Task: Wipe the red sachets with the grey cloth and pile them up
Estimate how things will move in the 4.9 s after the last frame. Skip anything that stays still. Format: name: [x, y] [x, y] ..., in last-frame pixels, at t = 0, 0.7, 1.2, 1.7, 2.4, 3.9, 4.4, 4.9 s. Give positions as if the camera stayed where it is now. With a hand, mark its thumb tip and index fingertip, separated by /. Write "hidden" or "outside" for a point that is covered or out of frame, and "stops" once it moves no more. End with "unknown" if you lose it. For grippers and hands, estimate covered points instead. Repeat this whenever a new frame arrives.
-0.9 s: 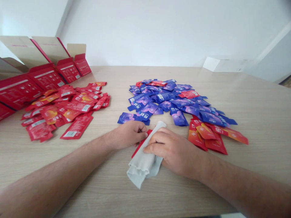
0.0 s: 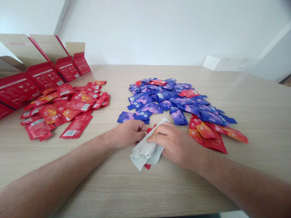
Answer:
grey cloth: [148, 148] [147, 148] [147, 148] [146, 155] [145, 156] [144, 155] [142, 162] [145, 153]
right hand: [157, 146]/[147, 145] [157, 146]/[147, 145] [158, 146]/[147, 145] [157, 148]/[146, 147] [156, 149]/[146, 148] [153, 152]/[144, 149] [152, 154]/[143, 153] [154, 149]/[145, 147]

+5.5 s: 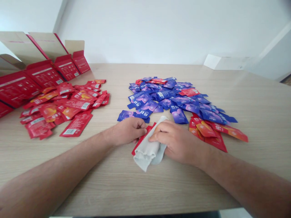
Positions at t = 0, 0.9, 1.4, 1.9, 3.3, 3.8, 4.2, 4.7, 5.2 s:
grey cloth: [150, 147] [153, 137] [152, 140] [152, 141] hidden [155, 153] [155, 142] [170, 120] [177, 119]
red sachet: [143, 143] [138, 137] [90, 93] hidden hidden hidden hidden hidden hidden
red sachet: [206, 128] [206, 128] [206, 128] [206, 128] [213, 138] [204, 130] [192, 119] [133, 103] [151, 121]
left hand: [149, 132]/[145, 136] [140, 125]/[137, 128] [88, 88]/[84, 91] [89, 79]/[86, 79] [218, 134]/[217, 131] [225, 118]/[214, 119] [167, 131]/[176, 132] [119, 112]/[121, 113] [137, 137]/[142, 137]
right hand: [159, 144]/[149, 144] [165, 133]/[153, 129] [165, 136]/[152, 133] [166, 137]/[151, 134] unknown

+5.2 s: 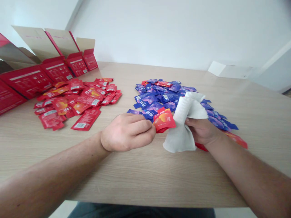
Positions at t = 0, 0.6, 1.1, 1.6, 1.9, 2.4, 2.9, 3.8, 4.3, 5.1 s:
grey cloth: [184, 121] [184, 130] [179, 137] [185, 123] [189, 114] [156, 143] [158, 147] [153, 146] [154, 147] [156, 143]
red sachet: [164, 121] [165, 128] [159, 131] [156, 142] [157, 142] [157, 141] [156, 137] [152, 134] [153, 135] [155, 138]
left hand: [150, 133]/[154, 134] [149, 134]/[156, 135] [158, 121]/[153, 120] [156, 132]/[151, 133] [156, 134]/[153, 137] [158, 134]/[153, 138] [158, 136]/[155, 138] [155, 133]/[152, 136] stops
right hand: [182, 121]/[175, 114] [181, 132]/[173, 124] [176, 134]/[171, 129] unknown

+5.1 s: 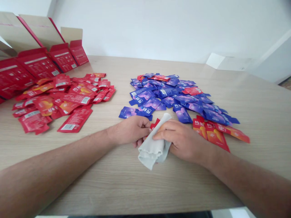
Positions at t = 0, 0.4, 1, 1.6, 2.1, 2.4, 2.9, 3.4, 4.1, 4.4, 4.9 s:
grey cloth: [154, 144] [153, 150] [155, 144] [152, 153] [154, 148] [155, 144] [152, 159] [155, 145] [155, 145] [153, 148] [154, 149]
red sachet: [153, 138] [153, 137] [154, 139] [150, 139] [152, 137] [153, 139] [147, 144] [153, 140] [153, 140] [152, 137] [152, 138]
right hand: [161, 144]/[153, 144] [161, 147]/[153, 146] [162, 145]/[154, 144] [161, 148]/[153, 148] [162, 146]/[154, 146] [163, 144]/[154, 144] [160, 151]/[153, 149] [161, 145]/[154, 144] stops

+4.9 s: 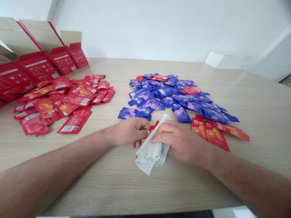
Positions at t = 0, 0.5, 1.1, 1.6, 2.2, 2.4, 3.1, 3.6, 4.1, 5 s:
grey cloth: [152, 148] [150, 152] [151, 154] [154, 142] [152, 146] [153, 144] [151, 146] [154, 139] [152, 146] [154, 139]
red sachet: [150, 137] [149, 138] [146, 142] [148, 141] [149, 135] [150, 132] [148, 132] [149, 137] [150, 133] [149, 137]
right hand: [159, 146]/[152, 145] [159, 146]/[151, 146] [159, 147]/[152, 146] [161, 142]/[153, 141] [161, 145]/[152, 143] [161, 144]/[152, 141] [160, 144]/[151, 142] [162, 141]/[153, 139] [161, 143]/[153, 141] [162, 141]/[153, 139]

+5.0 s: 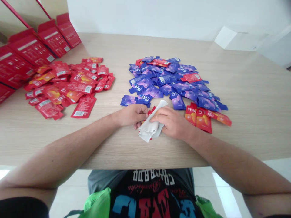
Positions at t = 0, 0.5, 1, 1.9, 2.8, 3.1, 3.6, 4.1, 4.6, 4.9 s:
grey cloth: [151, 124] [148, 133] [152, 121] [162, 109] [167, 102] [166, 103] [163, 108] [145, 136] [151, 123] [147, 131]
red sachet: [147, 122] [144, 123] [147, 122] [141, 120] [144, 131] [144, 131] [143, 131] [139, 129] [145, 129] [141, 128]
left hand: [150, 117]/[147, 119] [150, 118]/[148, 119] [150, 118]/[148, 119] [142, 111]/[140, 112] [151, 123]/[145, 121] [147, 130]/[142, 116] [144, 123]/[141, 126] [145, 118]/[142, 123] stops
right hand: [157, 125]/[150, 124] [155, 129]/[148, 129] [156, 124]/[150, 123] [169, 108]/[162, 102] [172, 103]/[167, 98] [171, 104]/[167, 99] [169, 106]/[164, 101] [151, 131]/[144, 132] [155, 125]/[147, 125] [153, 130]/[146, 130]

